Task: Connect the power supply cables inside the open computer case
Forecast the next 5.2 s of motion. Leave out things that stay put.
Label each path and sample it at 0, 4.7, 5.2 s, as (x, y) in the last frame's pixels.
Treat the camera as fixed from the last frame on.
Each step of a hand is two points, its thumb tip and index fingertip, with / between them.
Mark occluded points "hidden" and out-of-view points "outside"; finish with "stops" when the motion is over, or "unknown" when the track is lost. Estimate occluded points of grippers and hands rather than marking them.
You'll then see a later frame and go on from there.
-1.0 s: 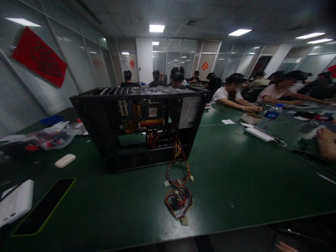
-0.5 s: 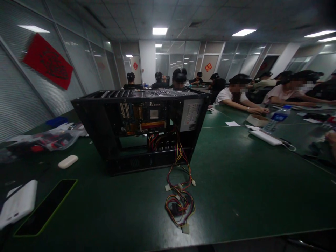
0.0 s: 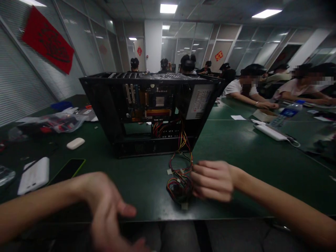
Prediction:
open black computer case: (152, 115) (209, 120) (190, 117)
multicolored cable bundle with white plugs: (180, 186) (215, 184) (215, 184)
right hand: (196, 199)/(193, 190) (220, 129)/(211, 132) (182, 133)/(180, 138)

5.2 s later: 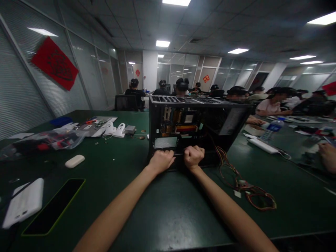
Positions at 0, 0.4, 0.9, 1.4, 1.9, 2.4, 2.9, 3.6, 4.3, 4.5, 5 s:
open black computer case: (194, 133) (172, 134) (163, 135) stops
wide black motherboard power connector with wires: hidden hidden hidden hidden hidden hidden hidden hidden (180, 137) (194, 132) (188, 132)
left hand: (174, 158)/(169, 156) (154, 157)/(149, 157) (149, 156)/(143, 157) (147, 157)/(144, 155) (147, 157)/(145, 155) (149, 157)/(145, 156) (148, 157)/(145, 155) (148, 156)/(145, 155) (168, 142)/(166, 134) (179, 149)/(179, 139) (186, 142)/(184, 143)
right hand: (186, 148)/(185, 152) (165, 149)/(167, 155) (157, 154)/(157, 153) (157, 155)/(158, 154) (158, 155)/(158, 154) (158, 155)/(158, 154) (159, 151)/(161, 152) (170, 149)/(173, 151) (182, 118)/(178, 125) (185, 115)/(180, 121) (175, 139)/(173, 145)

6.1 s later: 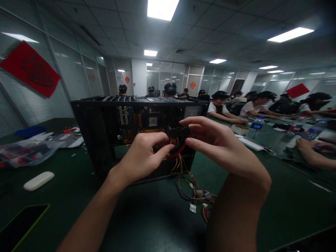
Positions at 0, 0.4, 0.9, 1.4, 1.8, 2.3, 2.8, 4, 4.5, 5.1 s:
wide black motherboard power connector with wires: (178, 134) (178, 132) (176, 131) (171, 130) (163, 129) (154, 144) stops
left hand: (173, 147)/(170, 151) (174, 146)/(170, 152) (172, 145)/(170, 154) (169, 142)/(168, 150) (162, 134)/(161, 144) (153, 145)/(153, 152) (150, 145)/(150, 150) stops
right hand: (186, 140)/(177, 125) (183, 132)/(179, 122) (180, 130)/(177, 120) (177, 127)/(169, 121) (163, 120)/(161, 112) (156, 139)/(158, 137) (157, 140)/(159, 139) (157, 140)/(157, 140) stops

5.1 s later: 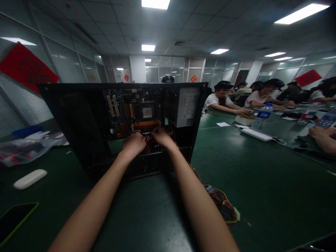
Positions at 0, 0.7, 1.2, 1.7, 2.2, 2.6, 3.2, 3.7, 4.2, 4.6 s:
open black computer case: (131, 130) (135, 130) (135, 132) (135, 133) (138, 134) stops

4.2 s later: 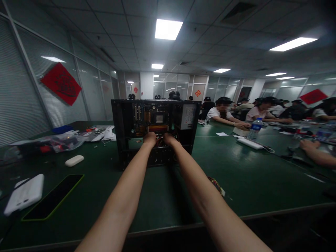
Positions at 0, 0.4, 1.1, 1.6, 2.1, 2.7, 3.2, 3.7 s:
right hand: (160, 141)/(163, 139) (160, 140)/(162, 139) (160, 140)/(162, 139) (161, 140)/(163, 139) (161, 138)/(164, 138) (162, 136)/(164, 138) (163, 138)/(163, 139) (160, 140)/(167, 145)

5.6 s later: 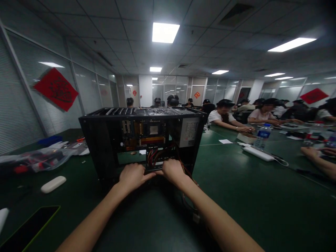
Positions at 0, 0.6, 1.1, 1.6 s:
left hand: (154, 173)/(141, 177) (145, 177)/(139, 175) (142, 177)/(135, 175) (135, 180)/(129, 177)

